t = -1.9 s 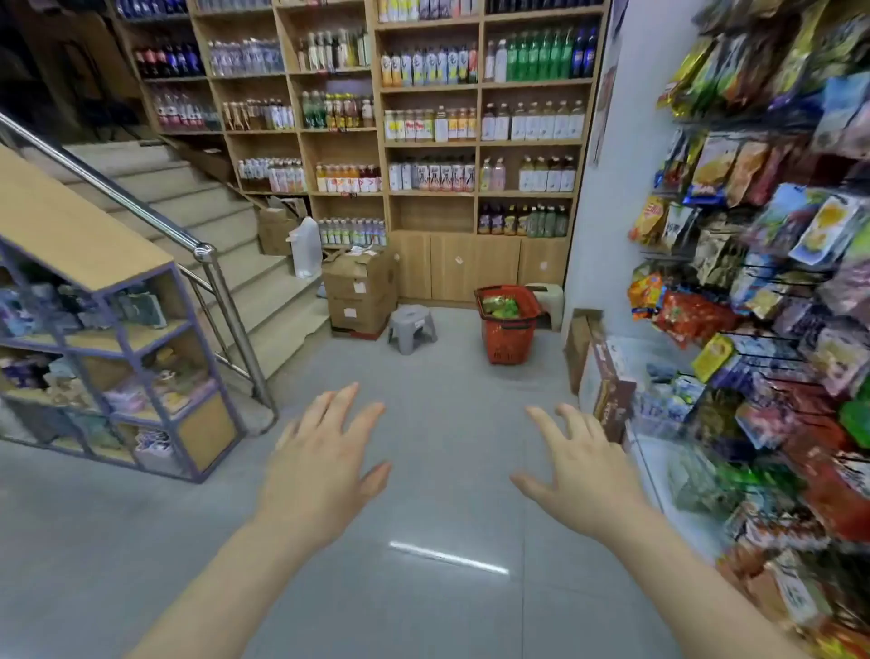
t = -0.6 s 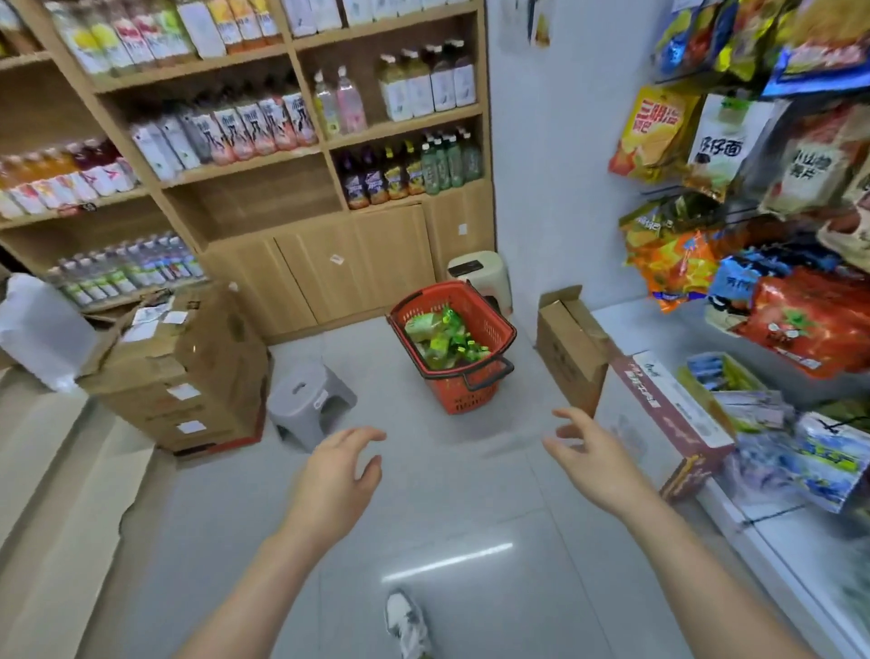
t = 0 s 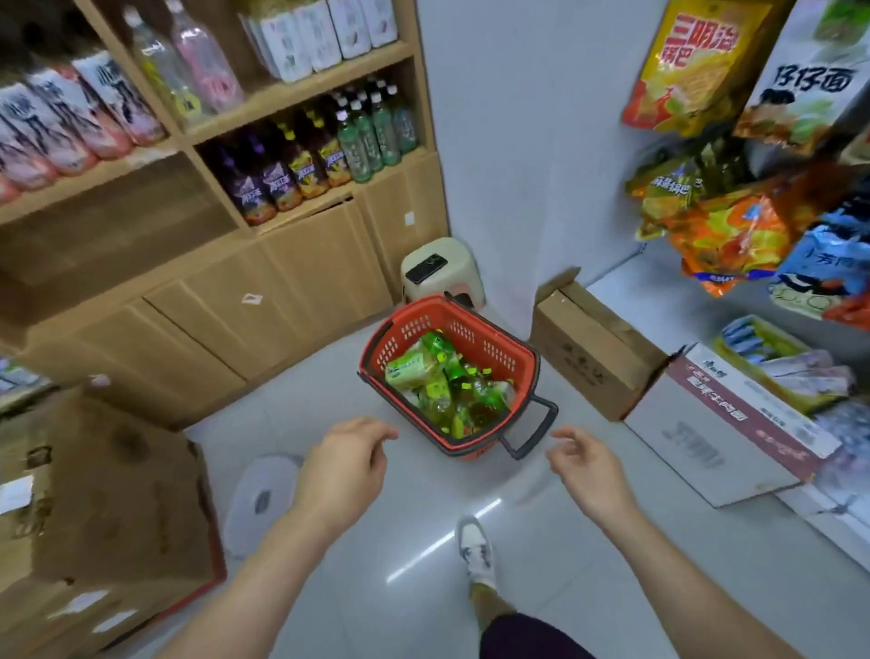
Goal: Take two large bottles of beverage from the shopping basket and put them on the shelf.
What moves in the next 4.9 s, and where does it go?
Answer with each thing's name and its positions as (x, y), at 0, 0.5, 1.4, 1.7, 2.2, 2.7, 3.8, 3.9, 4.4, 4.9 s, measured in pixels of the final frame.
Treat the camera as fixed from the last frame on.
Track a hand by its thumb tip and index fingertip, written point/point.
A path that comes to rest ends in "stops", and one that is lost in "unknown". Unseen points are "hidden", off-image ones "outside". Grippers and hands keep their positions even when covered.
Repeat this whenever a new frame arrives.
large green tea bottle with green-white label: hidden (426, 300) (431, 335) (433, 339) (403, 341) (404, 349) (228, 288) (208, 283) (134, 251) (123, 252)
large pale green grape tea bottle: (412, 368) (412, 368) (408, 362) (412, 362) (412, 370) (412, 371) (248, 301) (229, 297) (161, 250) (143, 249)
left hand: (371, 449)/(393, 436) (397, 336)/(405, 312) (433, 345)/(442, 328) (440, 346)/(438, 335) (397, 343)/(420, 325) (408, 356)/(418, 336) (229, 292)/(236, 282) (210, 288)/(210, 274) (146, 255)/(123, 248) (143, 261)/(120, 261)
right hand: (550, 453)/(547, 442) (438, 352)/(457, 339) (407, 346)/(440, 341) (402, 349)/(428, 332) (402, 352)/(442, 341) (400, 359)/(435, 347) (246, 284)/(268, 268) (226, 280)/(248, 263) (157, 233)/(174, 215) (134, 237)/(153, 212)

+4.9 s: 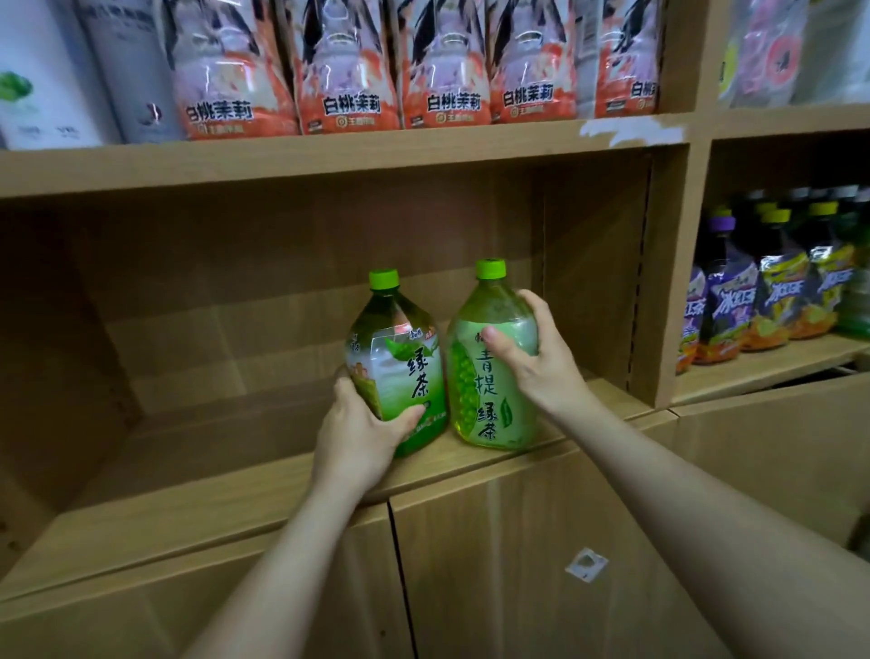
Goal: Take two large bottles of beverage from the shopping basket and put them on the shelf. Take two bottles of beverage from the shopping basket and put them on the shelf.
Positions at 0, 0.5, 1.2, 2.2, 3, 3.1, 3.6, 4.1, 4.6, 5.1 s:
large yellow-green plum tea bottle: hidden hidden hidden outside outside outside outside outside outside (375, 416)
left hand: (421, 404)/(365, 393) (462, 387)/(445, 336) outside outside outside outside outside outside outside (389, 419)/(324, 409)
right hand: (479, 325)/(509, 289) (592, 347)/(595, 322) outside outside outside outside outside outside outside (766, 608)/(798, 400)

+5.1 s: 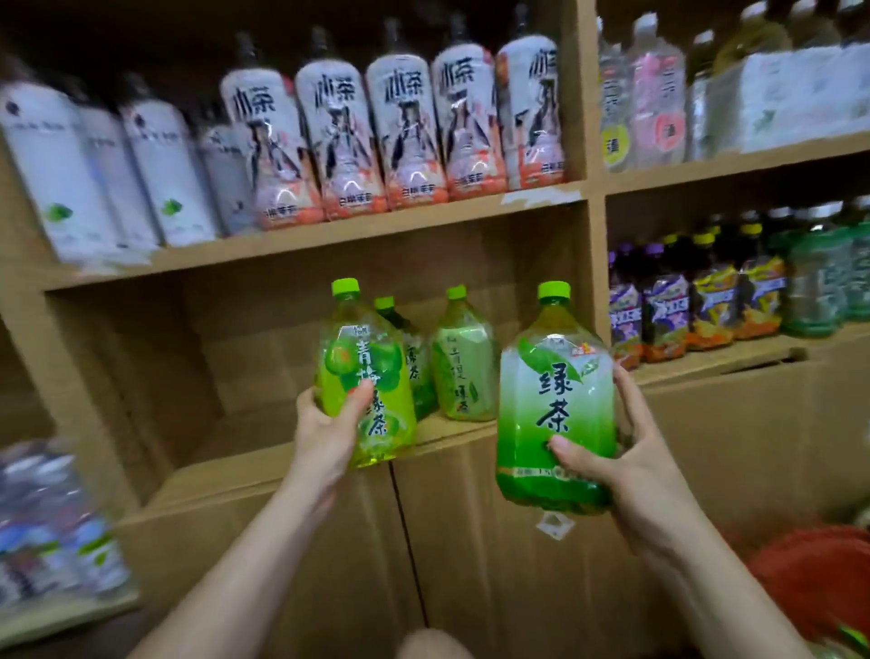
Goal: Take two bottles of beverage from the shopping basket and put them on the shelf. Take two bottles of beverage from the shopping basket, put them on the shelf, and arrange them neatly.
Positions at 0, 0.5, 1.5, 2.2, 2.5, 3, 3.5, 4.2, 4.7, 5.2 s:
large yellow-green plum tea bottle: (364, 380) (293, 394) (261, 391) stops
large green tea bottle with green-white label: (555, 408) (379, 378) (313, 391) (321, 379) stops
small slim green tea bottle: outside outside outside outside outside outside (844, 651) outside (690, 473) (506, 351)
small slim green tea bottle: outside outside outside outside outside outside outside outside outside (621, 382)
left hand: (371, 380)/(339, 382) (310, 408)/(272, 409) (339, 399)/(289, 341) (349, 385)/(304, 335) (460, 373)/(455, 338) (787, 545)/(811, 553) outside outside (740, 475)/(699, 450) (529, 352)/(503, 337)
right hand: (548, 459)/(595, 358) (373, 421)/(416, 334) (348, 421)/(363, 356) (433, 361)/(483, 305) (533, 369)/(554, 318) outside outside outside (828, 520)/outside (593, 398)/(613, 367)

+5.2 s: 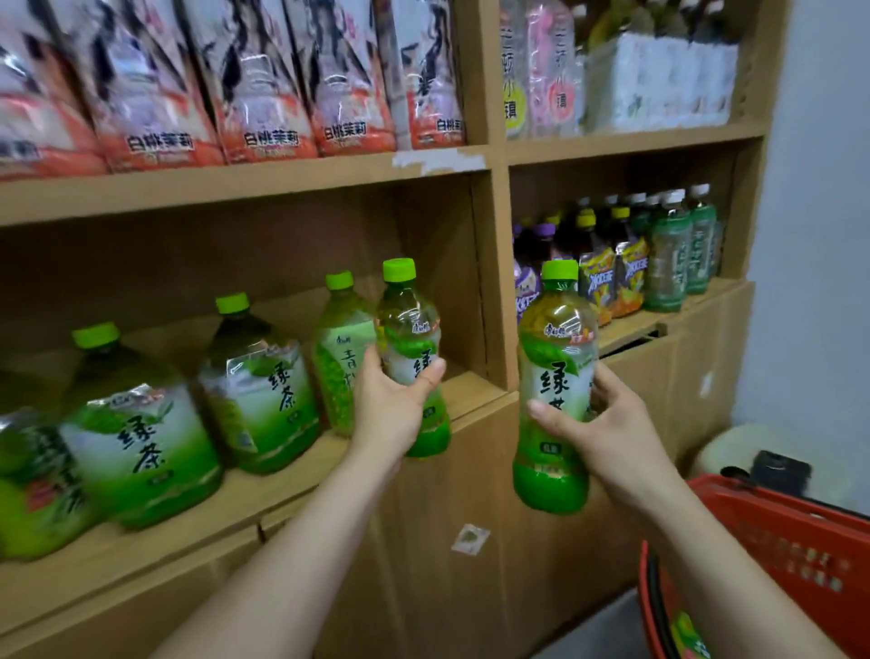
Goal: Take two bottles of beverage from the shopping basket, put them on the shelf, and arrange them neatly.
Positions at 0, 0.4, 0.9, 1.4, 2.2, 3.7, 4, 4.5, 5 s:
large green tea bottle with green-white label: (261, 391) (261, 391) (261, 391) (261, 391) (261, 391) (261, 391) (261, 391) (202, 425) (110, 457)
large yellow-green plum tea bottle: (30, 469) (30, 469) (30, 469) (30, 469) (15, 458) (285, 408) (285, 408) (293, 402) (260, 404)
large green tea bottle with green-white label: (136, 435) (136, 435) (136, 435) (136, 435) (136, 435) (67, 437) outside stops
small slim green tea bottle: (412, 359) (420, 338) (413, 333) stops
small slim green tea bottle: (556, 389) (488, 324) (467, 327) (435, 334) stops
left hand: (440, 357)/(405, 340) (443, 343)/(406, 330) (435, 377)/(401, 384) (202, 407)/(130, 340) (52, 458)/outside (99, 445)/(10, 363) (163, 403)/(102, 341) (190, 431)/(129, 368) (125, 490)/outside
right hand: (528, 413)/(544, 370) (459, 348)/(487, 304) (457, 349)/(473, 322) (304, 370)/(339, 286) (152, 415)/(201, 342) (232, 399)/(286, 313) (235, 400)/(288, 312) (245, 393)/(299, 308) (57, 445)/(130, 341)

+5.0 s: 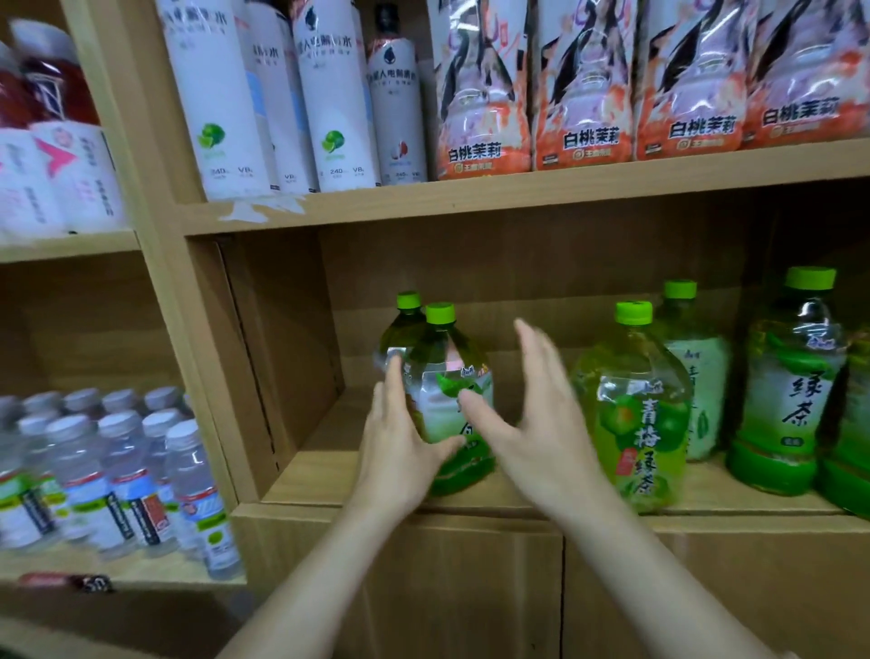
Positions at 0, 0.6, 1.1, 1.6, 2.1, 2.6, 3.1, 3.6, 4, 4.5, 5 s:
large green tea bottle with green-white label: (450, 405) (412, 392) (361, 398) (329, 394) (334, 389) (345, 372) (346, 369) (335, 375) stops
large pale green grape tea bottle: (691, 374) (691, 374) (691, 374) (691, 374) (691, 374) (691, 374) (691, 374) (691, 374) (691, 374) (624, 369) (548, 356)
large yellow-green plum tea bottle: (632, 414) (632, 414) (632, 414) (632, 414) (632, 414) (632, 414) (632, 414) (627, 415) (567, 409) (492, 389) (478, 354)
large green tea bottle with green-white label: (401, 342) (401, 342) (393, 355) (375, 349) (361, 343) stops
left hand: (467, 440)/(398, 348) (405, 422)/(363, 339) (393, 409)/(339, 331) (361, 400)/(318, 332) (361, 407)/(322, 326) (362, 389)/(335, 315) (364, 389)/(345, 313) (659, 458)/(569, 349) (593, 450)/(525, 359) (509, 419)/(451, 345) (481, 376)/(445, 318)
right hand: (459, 393)/(511, 319) (398, 377)/(426, 339) (386, 344)/(413, 305) (365, 337)/(391, 305) (360, 335)/(373, 311) (348, 354)/(369, 331) (403, 356)/(422, 319) (668, 338)/(685, 292) (671, 387)/(709, 312) (602, 387)/(615, 305) (537, 375)/(578, 308)

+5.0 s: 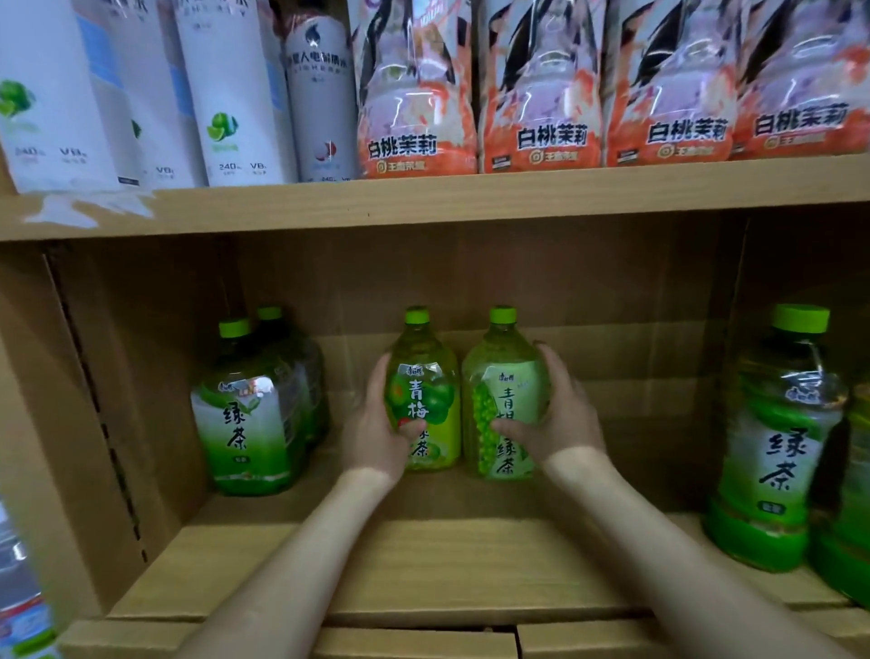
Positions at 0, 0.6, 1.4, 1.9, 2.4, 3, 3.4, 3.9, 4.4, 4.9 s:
large pale green grape tea bottle: (504, 399) (481, 383) (464, 380) stops
large yellow-green plum tea bottle: (423, 395) (408, 385) (390, 384) stops
small slim green tea bottle: (775, 438) (775, 438) (775, 438) (772, 438) (598, 408) (627, 367) (611, 391) (639, 362) (645, 360) (651, 360)
small slim green tea bottle: (848, 496) (848, 496) (848, 496) outside (759, 431) (732, 408) (688, 369) (685, 360) (687, 356) (696, 354)
left hand: (425, 424)/(383, 352) (412, 401)/(396, 345) (604, 475)/(614, 431) (834, 484)/(742, 435) (627, 441)/(565, 399) (722, 446)/(687, 364) (638, 454)/(585, 400) (651, 399)/(616, 376) (652, 390)/(620, 380) (651, 394)/(626, 380)
right hand: (491, 425)/(538, 343) (480, 396)/(502, 345) (740, 434)/(763, 357) outside (748, 480)/(807, 421) (738, 468)/(776, 416) (690, 418)/(725, 374) (696, 402)/(704, 376) (689, 404)/(691, 368) (697, 410)/(707, 368)

